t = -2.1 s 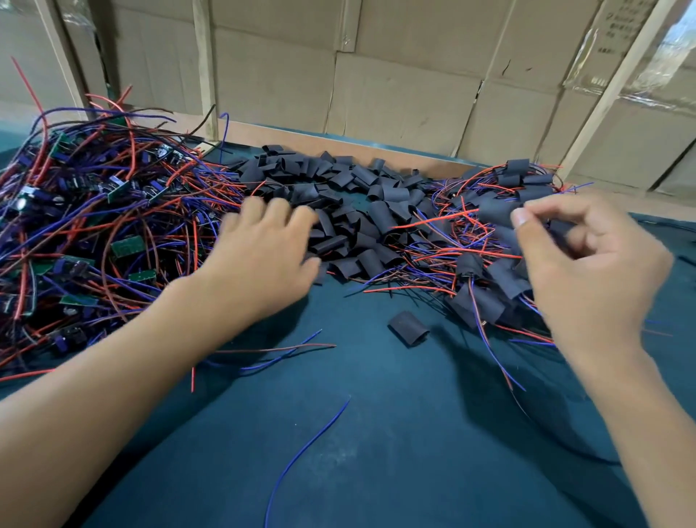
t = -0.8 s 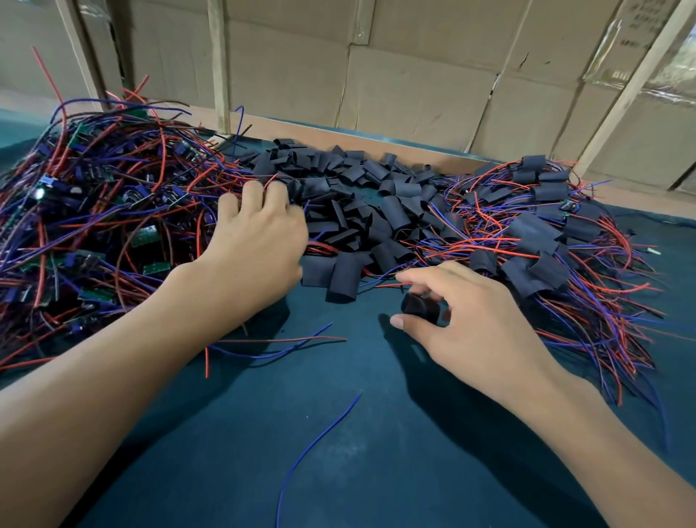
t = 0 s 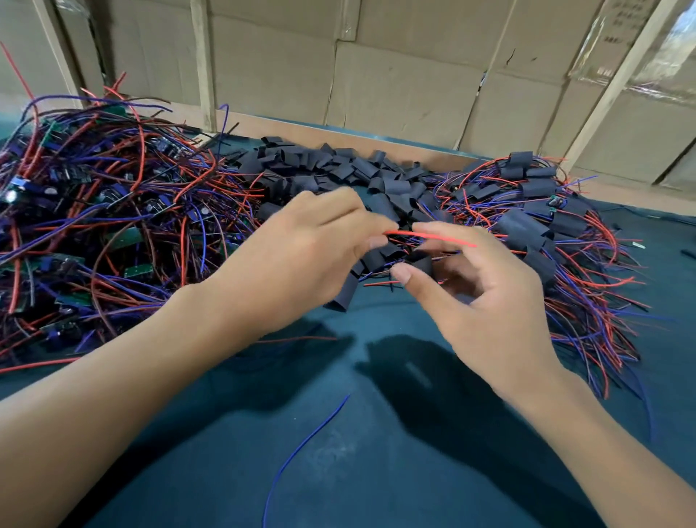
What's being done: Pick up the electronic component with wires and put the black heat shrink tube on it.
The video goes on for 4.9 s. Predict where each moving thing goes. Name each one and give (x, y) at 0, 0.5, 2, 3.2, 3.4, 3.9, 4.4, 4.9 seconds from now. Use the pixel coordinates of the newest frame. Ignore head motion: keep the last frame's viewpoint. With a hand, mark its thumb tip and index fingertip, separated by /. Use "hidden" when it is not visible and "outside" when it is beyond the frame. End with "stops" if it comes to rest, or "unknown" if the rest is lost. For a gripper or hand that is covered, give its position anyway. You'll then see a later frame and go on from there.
small circuit board with wires: (381, 233) (355, 247) (347, 156) (352, 176) (337, 197) (344, 221) (398, 251) (404, 257)
black heat shrink tube: (420, 265) hidden (411, 260) (413, 280) (420, 275) (420, 275) (423, 259) (420, 262)
left hand: (370, 231)/(382, 221) (367, 252)/(381, 210) (349, 214)/(364, 199) (389, 254)/(394, 244) (366, 191)/(392, 237) (349, 202)/(343, 213) (380, 250)/(388, 222) (395, 264)/(402, 233)
right hand: (402, 269)/(418, 230) (440, 244)/(437, 232) (399, 270)/(417, 212) (390, 286)/(400, 281) (398, 279)/(404, 277) (398, 283)/(405, 264) (407, 272)/(409, 241) (405, 275)/(412, 243)

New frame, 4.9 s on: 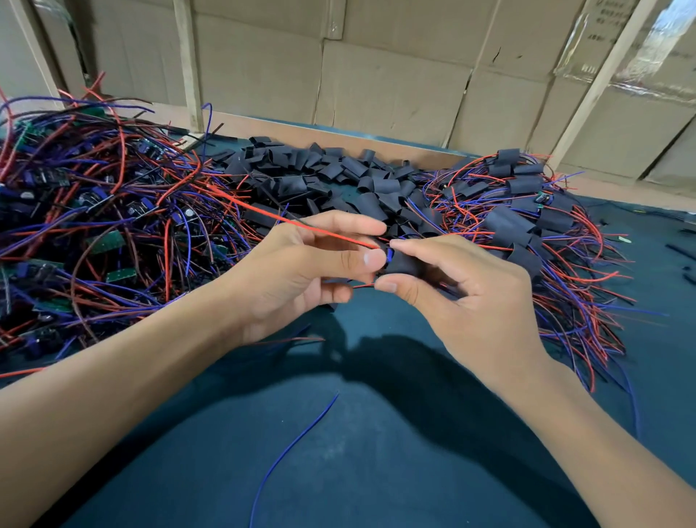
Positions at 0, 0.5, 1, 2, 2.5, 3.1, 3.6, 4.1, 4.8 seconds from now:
small circuit board with wires: (389, 258) (427, 238) hidden hidden hidden hidden hidden hidden hidden
black heat shrink tube: (405, 262) (442, 242) hidden hidden hidden hidden hidden hidden hidden
small circuit board with wires: hidden hidden hidden hidden (185, 339) (278, 309) (297, 329) (289, 310) (297, 326)
black heat shrink tube: (327, 292) (329, 290) (330, 288) (378, 317) (375, 332) (408, 279) (419, 276) (434, 255) (414, 272)
left hand: (379, 265)/(387, 234) (360, 254)/(382, 224) (350, 306)/(334, 280) (317, 343)/(296, 320) (314, 319)/(302, 318) (348, 218)/(356, 218) (369, 251)/(384, 262) (369, 232)/(383, 232) (378, 260)/(374, 273)
right hand: (390, 276)/(397, 243) (425, 242)/(436, 217) (521, 223)/(532, 182) (391, 325)/(376, 294) (363, 352)/(374, 321) (383, 294)/(391, 246) (396, 278)/(397, 255) (415, 267)/(417, 234) (395, 286)/(400, 252)

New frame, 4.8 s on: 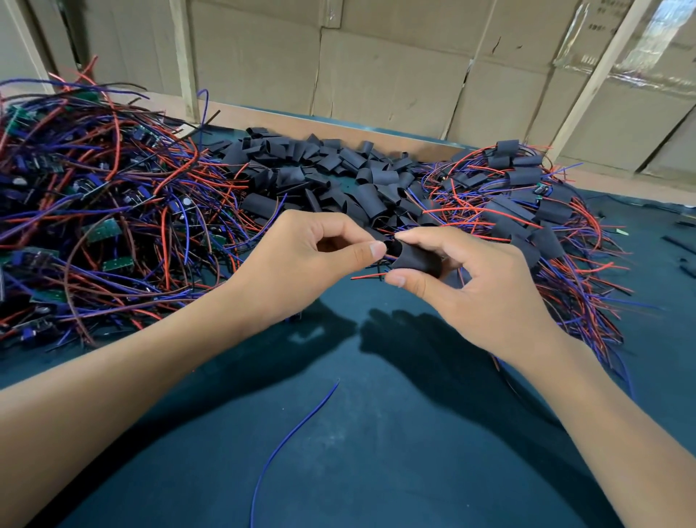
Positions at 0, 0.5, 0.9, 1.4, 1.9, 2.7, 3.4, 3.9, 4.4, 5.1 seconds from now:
small circuit board with wires: (296, 312) (341, 265) (346, 244) (382, 243) (388, 252) (525, 227) hidden hidden hidden hidden
black heat shrink tube: (414, 258) (471, 232) (432, 243) (411, 248) (405, 254) (528, 226) hidden hidden hidden hidden
small circuit board with wires: hidden hidden hidden hidden hidden hidden (381, 248) (441, 248) (471, 323) (464, 339)
black heat shrink tube: hidden hidden hidden hidden hidden (296, 259) hidden hidden (306, 257) (371, 252)
left hand: (378, 245)/(374, 259) (355, 271)/(345, 278) (369, 256)/(378, 239) (374, 236)/(384, 232) (374, 257)/(369, 249) (241, 238)/(238, 236) (373, 250)/(369, 246) (359, 263)/(365, 254) (310, 270)/(320, 231) (371, 267)/(386, 196)
right hand: (395, 272)/(400, 238) (449, 225)/(447, 221) (407, 256)/(414, 221) (392, 269)/(403, 225) (385, 273)/(398, 231) (517, 226)/(524, 203) (392, 241)/(380, 242) (522, 180)/(492, 182) (450, 205)/(413, 220) (413, 245)/(410, 273)

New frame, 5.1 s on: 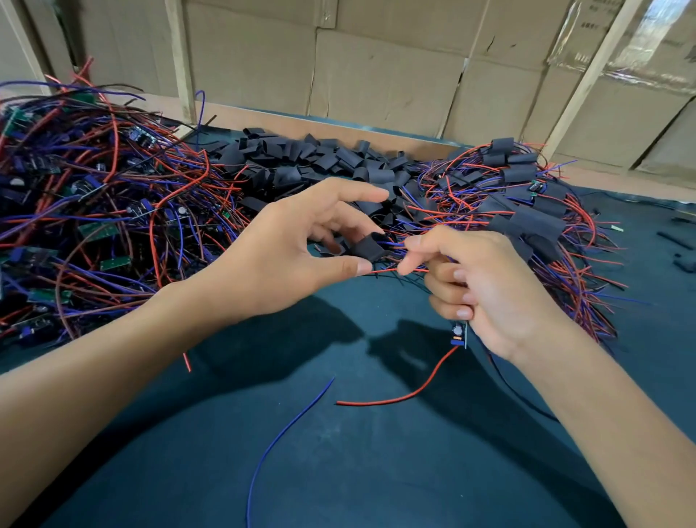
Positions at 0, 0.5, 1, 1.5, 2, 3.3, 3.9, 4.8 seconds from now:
small circuit board with wires: (459, 334) (423, 275) (393, 222) (385, 231) (386, 241) (526, 222) hidden hidden
black heat shrink tube: (367, 249) (327, 194) (327, 221) (360, 232) (372, 242) (526, 222) hidden hidden
small circuit board with wires: hidden hidden hidden hidden hidden hidden (360, 254) (419, 320)
left hand: (367, 264)/(380, 195) (329, 198)/(325, 142) (329, 239)/(345, 183) (358, 251)/(378, 193) (369, 254)/(392, 207) (253, 230)/(250, 222) (364, 250)/(357, 245) (324, 265)/(353, 243)
right hand: (408, 242)/(405, 270) (388, 279)/(386, 280) (406, 237)/(396, 234) (407, 239)/(393, 231) (406, 235)/(395, 232) (506, 209)/(498, 185) (377, 286)/(366, 273) (458, 190)/(423, 211)

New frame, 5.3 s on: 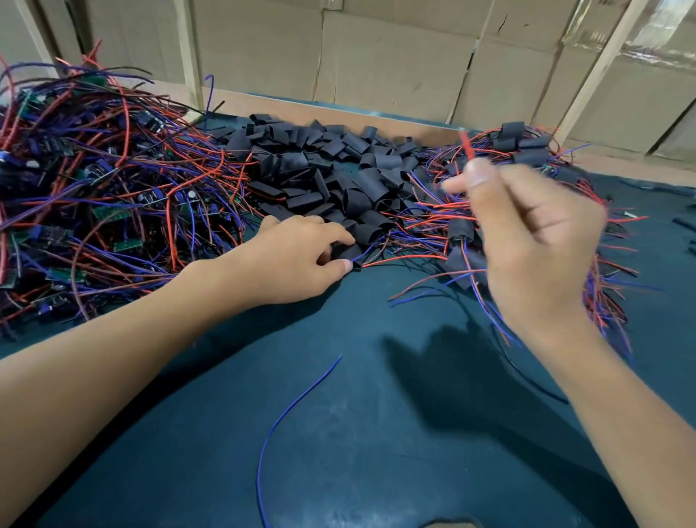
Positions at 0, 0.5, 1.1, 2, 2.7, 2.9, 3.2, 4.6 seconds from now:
small circuit board with wires: (484, 272) (449, 257) (451, 251) (455, 241) (463, 243) (456, 249) (454, 252) (404, 199)
black heat shrink tube: (346, 255) (331, 255) (330, 245) (367, 226) (373, 218) (372, 218) (366, 232) (346, 198)
left hand: (354, 259)/(354, 238) (339, 261)/(334, 236) (338, 262)/(342, 215) (360, 234)/(374, 207) (378, 239)/(381, 193) (379, 238)/(380, 192) (368, 237)/(381, 213) (351, 204)/(353, 170)
right hand: (486, 162)/(453, 183) (406, 217)/(407, 249) (413, 222)/(409, 241) (406, 217)/(397, 238) (419, 205)/(407, 225) (407, 226)/(407, 255) (396, 232)/(404, 267) (412, 223)/(410, 218)

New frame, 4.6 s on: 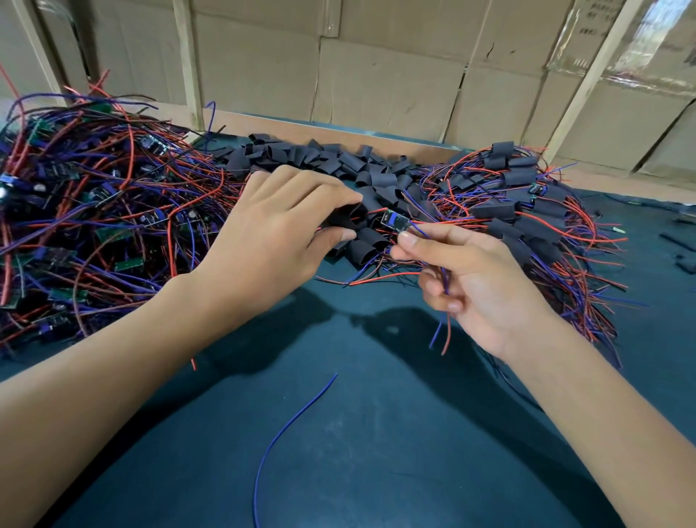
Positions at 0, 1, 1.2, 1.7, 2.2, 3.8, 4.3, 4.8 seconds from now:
small circuit board with wires: (396, 221) (396, 235) (388, 236) (473, 183) (513, 209) (494, 221) stops
black heat shrink tube: (340, 220) (381, 240) (377, 236) (467, 182) (510, 209) (494, 221) stops
small circuit board with wires: hidden hidden hidden hidden hidden (419, 251) (388, 303) (427, 301)
left hand: (345, 226)/(347, 194) (376, 237)/(378, 215) (374, 234)/(374, 212) (293, 213)/(276, 179) (272, 215)/(305, 194) (376, 261)/(382, 254) (342, 267)/(365, 231) (324, 266)/(359, 202)
right hand: (404, 244)/(402, 239) (399, 244)/(403, 239) (404, 237)/(397, 224) (497, 178)/(503, 176) (531, 214)/(533, 192) (441, 221)/(504, 172) (466, 220)/(462, 174) (407, 266)/(386, 268)

